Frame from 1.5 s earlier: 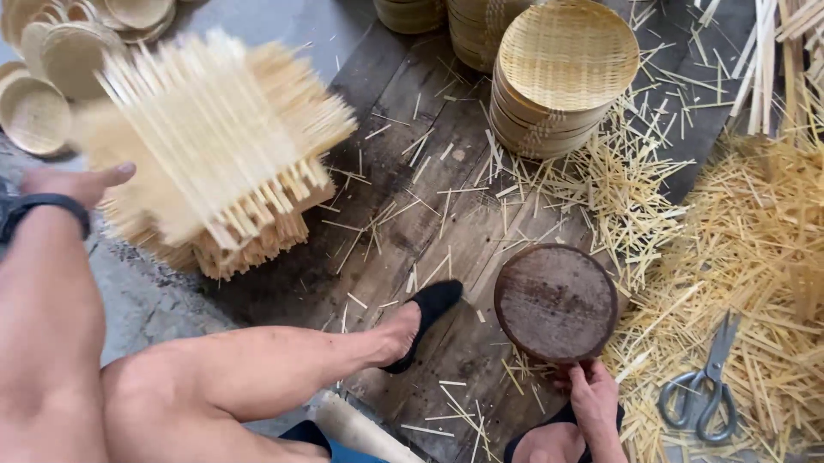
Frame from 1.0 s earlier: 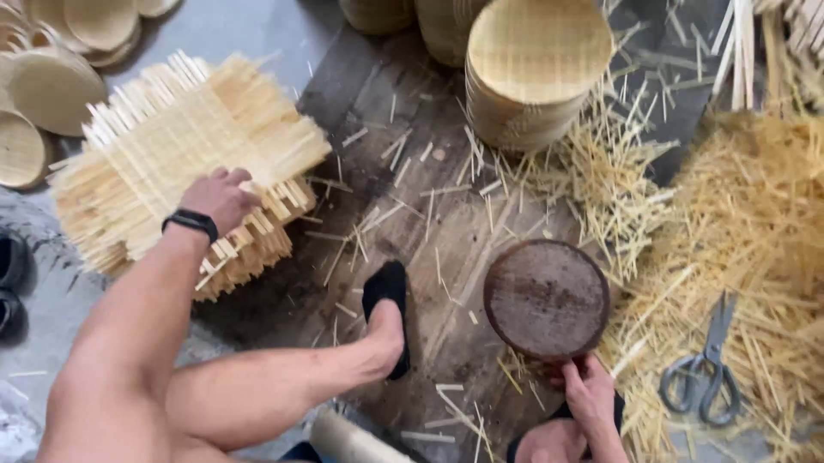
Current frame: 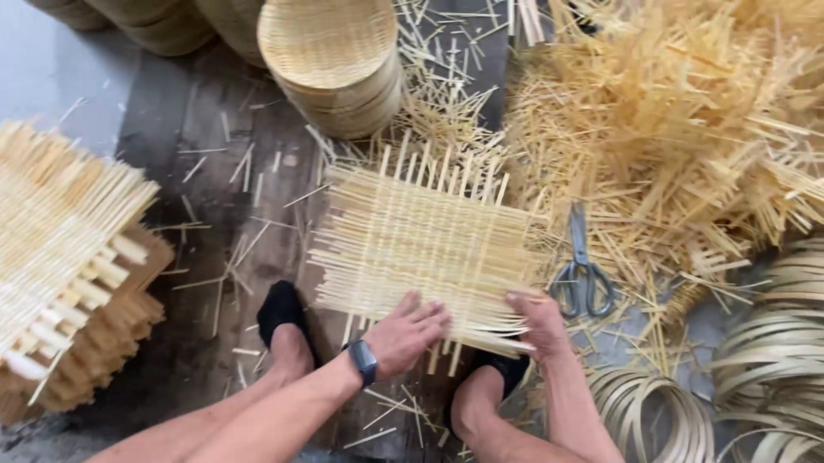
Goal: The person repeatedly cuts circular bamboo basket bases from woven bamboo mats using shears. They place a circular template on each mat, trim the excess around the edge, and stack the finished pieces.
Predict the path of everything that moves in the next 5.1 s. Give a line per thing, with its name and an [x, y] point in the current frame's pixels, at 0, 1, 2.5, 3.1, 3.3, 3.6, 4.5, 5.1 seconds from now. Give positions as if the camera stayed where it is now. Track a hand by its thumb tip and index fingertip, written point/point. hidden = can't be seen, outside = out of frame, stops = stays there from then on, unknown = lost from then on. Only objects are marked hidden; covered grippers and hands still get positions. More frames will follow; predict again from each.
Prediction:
thin bamboo hoop: hidden hidden [601, 290] [504, 317] [504, 317] [485, 341] [470, 252] [445, 248]
left hand: [418, 343]/[446, 317] [401, 283]/[389, 247] [492, 212]/[517, 221] [455, 222]/[447, 255] [458, 242]/[438, 272] [447, 229]/[468, 277] [384, 203]/[392, 223] [365, 196]/[370, 222]
right hand: [524, 294]/[505, 287] [464, 296]/[485, 277] [787, 335]/[737, 333] [583, 230]/[562, 251] [553, 228]/[576, 262] [455, 292]/[460, 261] [580, 232]/[545, 254] [535, 242]/[516, 272]

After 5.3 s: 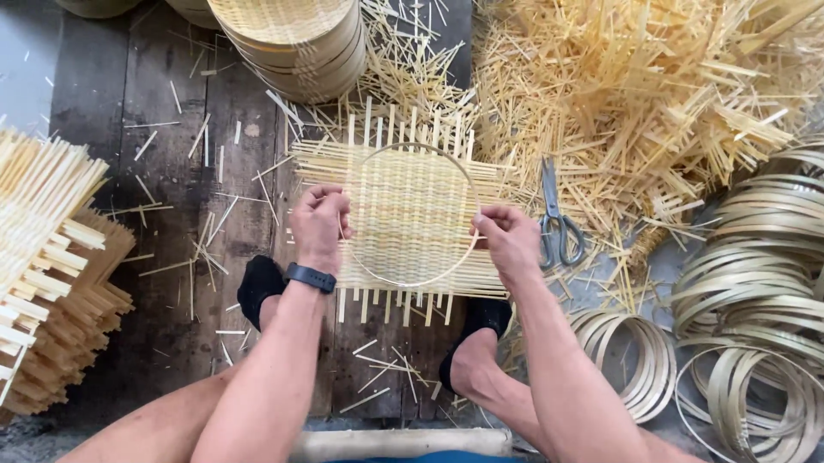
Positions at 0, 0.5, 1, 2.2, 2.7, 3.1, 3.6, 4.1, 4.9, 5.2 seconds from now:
round dark wooden template: hidden hidden hidden hidden hidden hidden hidden [403, 204] [419, 214] [421, 220]
metal shears: [555, 219] [555, 219] [555, 219] [555, 219] [555, 219] [555, 219] [555, 219] [547, 216] [481, 236] [532, 243]
woven bamboo mat: [406, 216] [406, 216] [406, 216] [423, 205] [430, 214] [417, 220] [435, 182] [460, 224] [446, 242] [453, 254]
thin bamboo hoop: [412, 216] [403, 225] [410, 223] [423, 227] [424, 243] [414, 243] [426, 185] hidden hidden hidden
left hand: [342, 194]/[340, 191] [345, 220]/[338, 213] [350, 221]/[344, 214] [416, 173]/[418, 169] [419, 184]/[420, 180] [413, 176]/[405, 194] [438, 179]/[430, 155] [400, 243]/[388, 216] [439, 253]/[406, 182] [420, 259]/[421, 191]
right hand: [481, 211]/[481, 208] [464, 224]/[469, 218] [468, 223]/[472, 216] [381, 279]/[381, 238] [390, 286]/[388, 247] [439, 185]/[441, 199] [589, 193]/[592, 198] [534, 247]/[561, 229] [475, 243]/[476, 255] [505, 268]/[514, 281]

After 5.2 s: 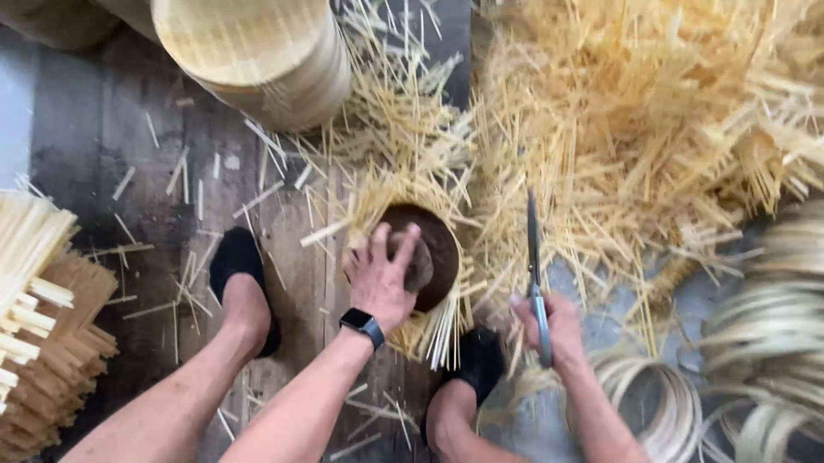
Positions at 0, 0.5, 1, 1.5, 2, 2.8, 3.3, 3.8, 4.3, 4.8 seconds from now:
round dark wooden template: [412, 257] [419, 265] [419, 270] [410, 265] [406, 260] [408, 267] [410, 269] [408, 269] [402, 273] [398, 269]
metal shears: [536, 283] [499, 269] [497, 245] [514, 252] [496, 252] [490, 245] [485, 245] [487, 243] [492, 248] hidden
woven bamboo mat: [431, 315] [428, 330] [408, 331] [358, 282] [352, 245] [392, 215] [407, 205] [429, 210] hidden hidden
woven bamboo offcut: hidden hidden hidden hidden hidden hidden hidden [483, 250] [504, 268] [503, 263]
left hand: [413, 297]/[410, 228] [429, 299]/[422, 232] [411, 303]/[436, 240] [437, 283]/[374, 245] [437, 279]/[391, 230] [440, 290]/[412, 232] [420, 303]/[433, 259] [426, 300]/[424, 239] [417, 305]/[414, 239] [418, 306]/[415, 239]
right hand: [507, 305]/[519, 318] [516, 282]/[526, 276] [512, 258]/[529, 251] [515, 268]/[538, 251] [509, 261]/[522, 251] [507, 261]/[518, 251] [507, 266]/[514, 247] [490, 256]/[508, 236] [507, 255]/[511, 246] [505, 253]/[508, 252]

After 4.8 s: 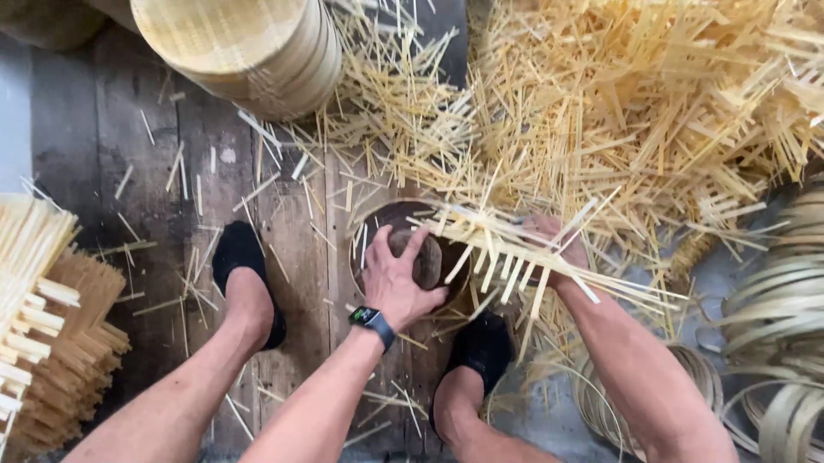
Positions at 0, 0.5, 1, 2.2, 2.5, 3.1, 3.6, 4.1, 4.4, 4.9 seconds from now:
round dark wooden template: [411, 260] [411, 264] [417, 268] [433, 282] [431, 290] [434, 255] [442, 265] [548, 267] [551, 278] [545, 282]
woven bamboo mat: hidden hidden hidden hidden hidden hidden hidden [403, 254] [398, 246] outside
thin bamboo hoop: hidden hidden hidden [433, 282] [431, 290] [434, 256] [433, 264] [405, 254] [399, 246] outside
woven bamboo offcut: [521, 251] [527, 252] [548, 235] hidden hidden hidden hidden hidden hidden hidden
left hand: [432, 297]/[428, 229] [419, 302]/[440, 252] [413, 309]/[447, 265] [395, 230]/[384, 235] [382, 268]/[374, 263] [393, 293]/[397, 296] [392, 268]/[394, 243] [355, 226]/[348, 242] [440, 294]/[439, 261] [251, 76]/[279, 69]
right hand: [523, 241]/[526, 239] [508, 237]/[512, 227] [537, 225]/[546, 226] [486, 283]/[496, 277] [486, 288]/[489, 286] [474, 301]/[470, 303] [439, 287]/[473, 241] [591, 274]/[557, 259] [593, 282]/[563, 269] [582, 287]/[555, 273]

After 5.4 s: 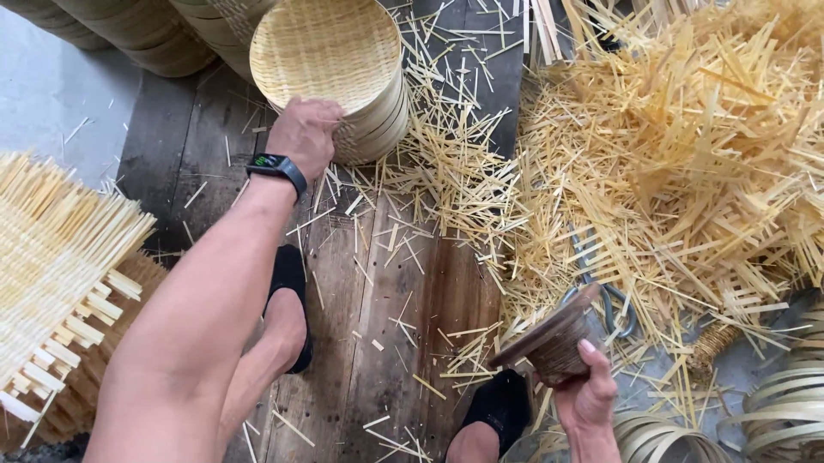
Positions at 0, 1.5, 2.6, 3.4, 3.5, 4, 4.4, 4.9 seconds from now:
round dark wooden template: [550, 337] [449, 288] hidden hidden hidden hidden hidden hidden
woven bamboo mat: [324, 54] [353, 55] stops
woven bamboo mat: hidden outside [443, 294] [450, 288] stops
thin bamboo hoop: hidden hidden hidden hidden hidden outside outside [798, 358]
left hand: [331, 121]/[343, 119] outside [405, 315]/[383, 281] [433, 366]/[461, 313] [440, 361]/[463, 309] [444, 364]/[464, 308] [443, 356]/[466, 303] [457, 347]/[461, 295]
right hand: [582, 346]/[565, 326] [505, 330]/[494, 333] [564, 329]/[567, 303] [538, 352]/[561, 334] [627, 379]/[659, 372] outside outside outside

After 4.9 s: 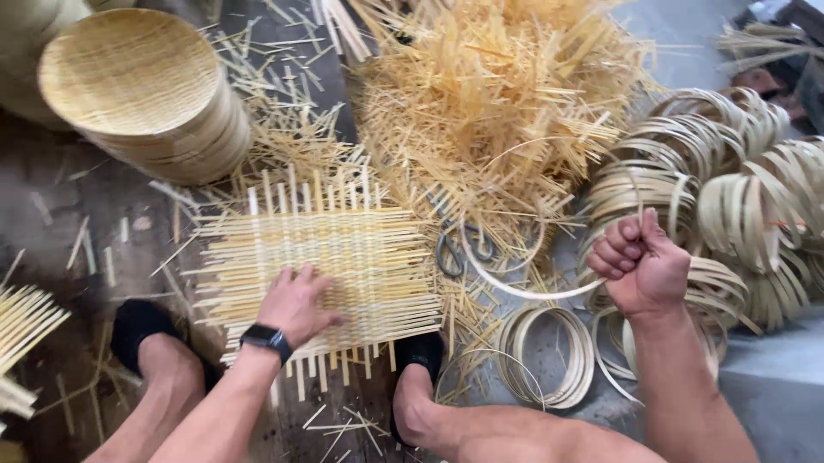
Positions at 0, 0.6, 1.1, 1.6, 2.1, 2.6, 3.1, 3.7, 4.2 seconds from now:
thin bamboo hoop: [551, 219] [378, 246] [327, 275] [320, 275] [322, 286] [319, 270] [332, 281] [328, 290] [314, 281]
left hand: [341, 325]/[330, 279] [274, 219]/[299, 239] [259, 271]/[253, 267] [259, 279]/[252, 275] [262, 294]/[255, 286] [259, 273]/[253, 271] [315, 238]/[317, 224] [317, 229]/[317, 236] [303, 222]/[291, 216]
right hand: [657, 206]/[636, 236] [442, 192]/[431, 223] [381, 251]/[384, 242] [372, 257]/[378, 251] [372, 251]/[378, 249] [371, 246]/[380, 247] [303, 353]/[294, 302] [333, 234]/[328, 227] [386, 204]/[376, 196]

